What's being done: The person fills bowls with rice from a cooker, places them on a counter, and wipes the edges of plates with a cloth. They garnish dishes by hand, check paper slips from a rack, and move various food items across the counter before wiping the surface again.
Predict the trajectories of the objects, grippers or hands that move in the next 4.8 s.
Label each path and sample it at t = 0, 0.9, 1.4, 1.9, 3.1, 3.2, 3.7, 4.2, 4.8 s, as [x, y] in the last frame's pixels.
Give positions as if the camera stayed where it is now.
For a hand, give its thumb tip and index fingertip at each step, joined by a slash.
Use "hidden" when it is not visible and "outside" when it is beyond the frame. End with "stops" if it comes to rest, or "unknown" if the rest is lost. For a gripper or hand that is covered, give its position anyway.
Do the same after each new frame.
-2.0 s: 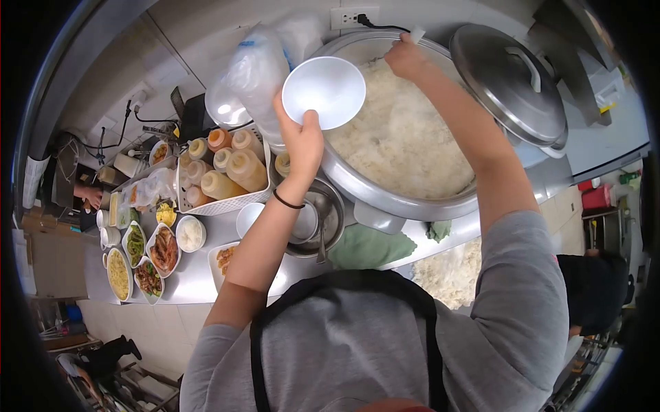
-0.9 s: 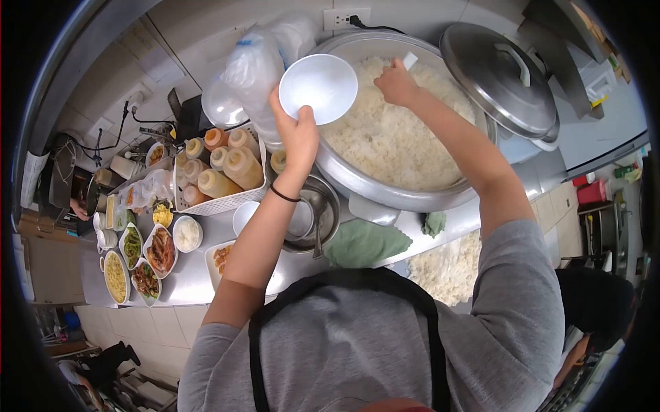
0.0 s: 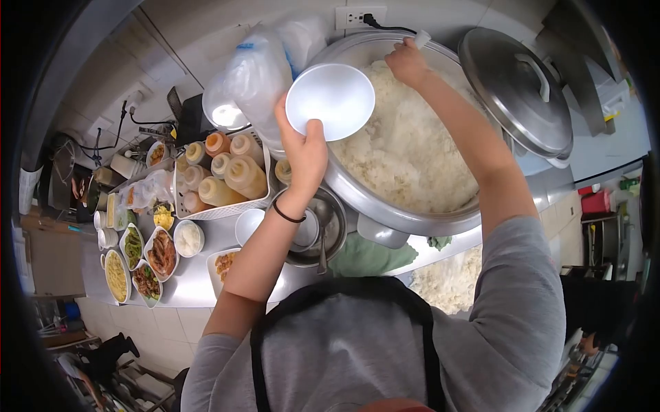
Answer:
small white rice bowl: [330, 102] [331, 102] [329, 102] [330, 102] [322, 111] [329, 108] [371, 119] [371, 102] [355, 81]
white plastic rice paddle: [415, 48] [397, 96] [447, 144] [418, 96] [436, 167] [434, 174] [459, 158] [455, 91] [420, 139]
left hand: [314, 121]/[292, 91] [314, 121]/[294, 91] [311, 121]/[291, 93] [313, 121]/[293, 92] [297, 116]/[327, 89] [283, 105]/[329, 83] [358, 95]/[362, 85] [337, 81]/[367, 78] [326, 58]/[340, 52]
right hand: [397, 61]/[396, 61] [391, 116]/[386, 116] [454, 154]/[446, 147] [420, 106]/[419, 103] [424, 173]/[423, 172] [426, 178]/[427, 177] [466, 160]/[458, 161] [442, 95]/[439, 94] [414, 147]/[414, 146]

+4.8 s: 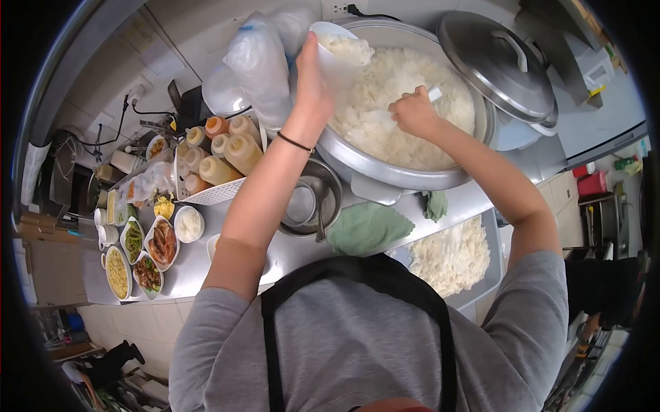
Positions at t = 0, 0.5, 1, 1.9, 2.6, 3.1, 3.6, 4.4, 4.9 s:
small white rice bowl: [339, 53] [342, 50] [351, 57] [366, 46] [361, 60] [370, 57] [366, 59] [344, 43] [342, 51]
white plastic rice paddle: [404, 108] [415, 138] [443, 124] [415, 50] [400, 48] [421, 25] [434, 51] [397, 63] [403, 78]
left hand: [314, 32]/[326, 32] [315, 33]/[341, 32] [322, 40]/[348, 41] [333, 34]/[360, 28] [330, 38]/[359, 37] [336, 36]/[366, 37] [336, 36]/[365, 38] [322, 39]/[341, 28] [305, 47]/[338, 39]
right hand: [400, 115]/[400, 116] [416, 145]/[413, 141] [451, 126]/[445, 123] [429, 58]/[402, 32] [425, 53]/[385, 38] [434, 40]/[406, 16] [427, 52]/[400, 29] [399, 81]/[395, 58] [401, 59]/[390, 34]

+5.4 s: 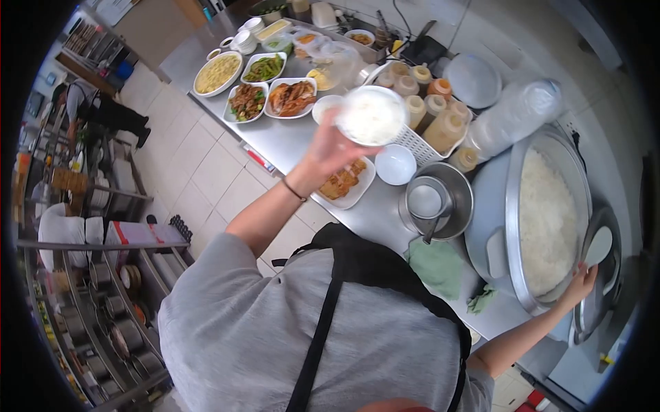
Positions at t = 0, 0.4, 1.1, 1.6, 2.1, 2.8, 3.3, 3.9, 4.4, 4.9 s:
small white rice bowl: [371, 116] [295, 139] [303, 136] stops
small white rice bowl: [395, 165] [395, 165] [395, 165] [395, 164] [396, 137] [510, 143] [567, 180] [564, 210] [563, 178] [564, 188]
white plastic rice paddle: [594, 257] [597, 251] [609, 246] [579, 208] [559, 221] [549, 248] [535, 262] [595, 237] [545, 231] [540, 235]
left hand: [340, 103]/[372, 104] [275, 136]/[289, 138] [250, 185]/[237, 187] [390, 146]/[387, 141] [380, 122]/[380, 120] [494, 149]/[504, 141] [563, 139]/[573, 163] [567, 183]/[574, 201] [562, 148]/[569, 166] unknown
right hand: [586, 263]/[593, 257] [589, 256]/[596, 250] [602, 251]/[608, 245] [583, 216]/[587, 202] [564, 224]/[563, 220] [538, 251]/[537, 252] [529, 259]/[530, 257] [588, 233]/[590, 225] [539, 232]/[538, 234] [531, 236]/[532, 237]

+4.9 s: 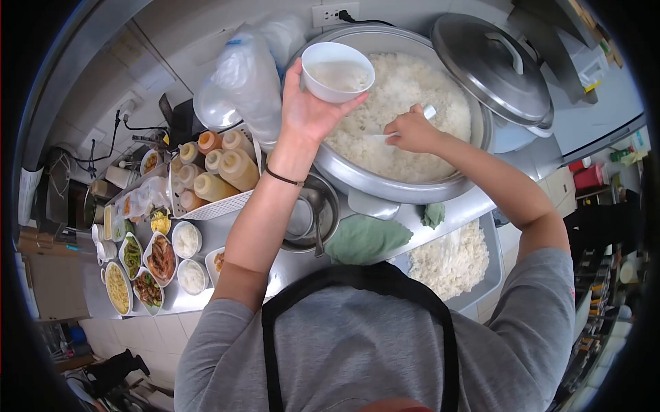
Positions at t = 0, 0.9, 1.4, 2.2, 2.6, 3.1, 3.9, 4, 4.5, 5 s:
small white rice bowl: [348, 84] [367, 92] [358, 77] [327, 78] [331, 79] [336, 79] [362, 81] [361, 80] [359, 81] [345, 73]
white plastic rice paddle: [398, 129] [424, 55] [427, 61] [374, 126] [388, 144] [428, 124] [403, 81] [396, 86] [424, 77] [423, 78]
right hand: [391, 140]/[394, 138] [433, 63]/[429, 56] [438, 69]/[413, 54] [374, 130]/[375, 132] [388, 152]/[386, 152] [438, 127]/[436, 124] [417, 95]/[402, 75] [412, 102]/[394, 82] [425, 87]/[406, 59] [433, 98]/[426, 72]

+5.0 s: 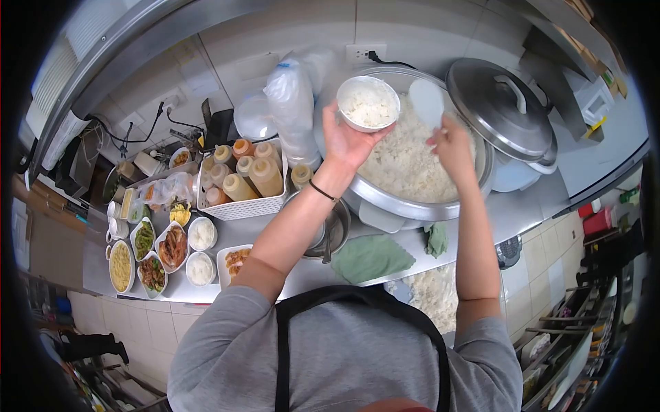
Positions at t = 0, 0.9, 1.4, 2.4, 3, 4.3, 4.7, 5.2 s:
small white rice bowl: [368, 104] [264, 160] [222, 226] [237, 220] [233, 236] [176, 260] [215, 243] [230, 237]
white plastic rice paddle: [432, 114] [317, 118] [324, 204] [319, 222] stops
large steel rice cooker lid: [499, 109] [499, 109] [499, 109] [497, 104] [406, 141] [403, 132] stops
square white plate of fried cutlet: [237, 265] [237, 265] [237, 265] [237, 265] [237, 265] [237, 265] [252, 278] [279, 271]
left hand: [338, 98]/[370, 89] [223, 156]/[259, 136] [199, 219]/[219, 209] [217, 217]/[231, 213] [211, 237]/[227, 227] [158, 263]/[173, 250] [195, 243]/[210, 236] [225, 245]/[231, 241]
right hand: [435, 128]/[431, 106] [323, 144]/[275, 136] [310, 217]/[307, 213] [526, 88]/[525, 80] [435, 103]/[434, 94] [256, 270]/[257, 261] [279, 280]/[277, 264] [306, 278]/[305, 261]

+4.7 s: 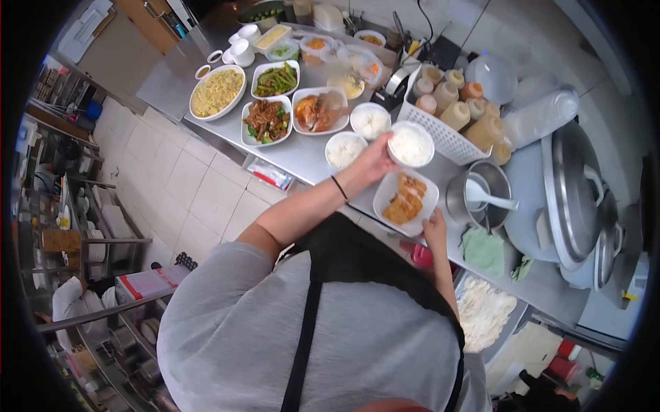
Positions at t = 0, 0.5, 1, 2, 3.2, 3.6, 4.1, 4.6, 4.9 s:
square white plate of fried cutlet: [405, 200] [423, 209] [422, 200] stops
left hand: [390, 129]/[403, 134] [395, 151]/[398, 150] [365, 201]/[367, 199] [209, 177]/[231, 172] [150, 188]/[150, 187] [155, 173]/[157, 169] [151, 181]/[153, 177] [158, 176]/[161, 173] [175, 145]/[181, 143]
right hand: [425, 218]/[430, 203] [437, 230]/[444, 216] [441, 239]/[438, 235] [192, 216]/[184, 191] [246, 145]/[245, 142] [232, 138]/[236, 134] [224, 134]/[229, 133] [235, 140]/[234, 146] [220, 167]/[223, 163]

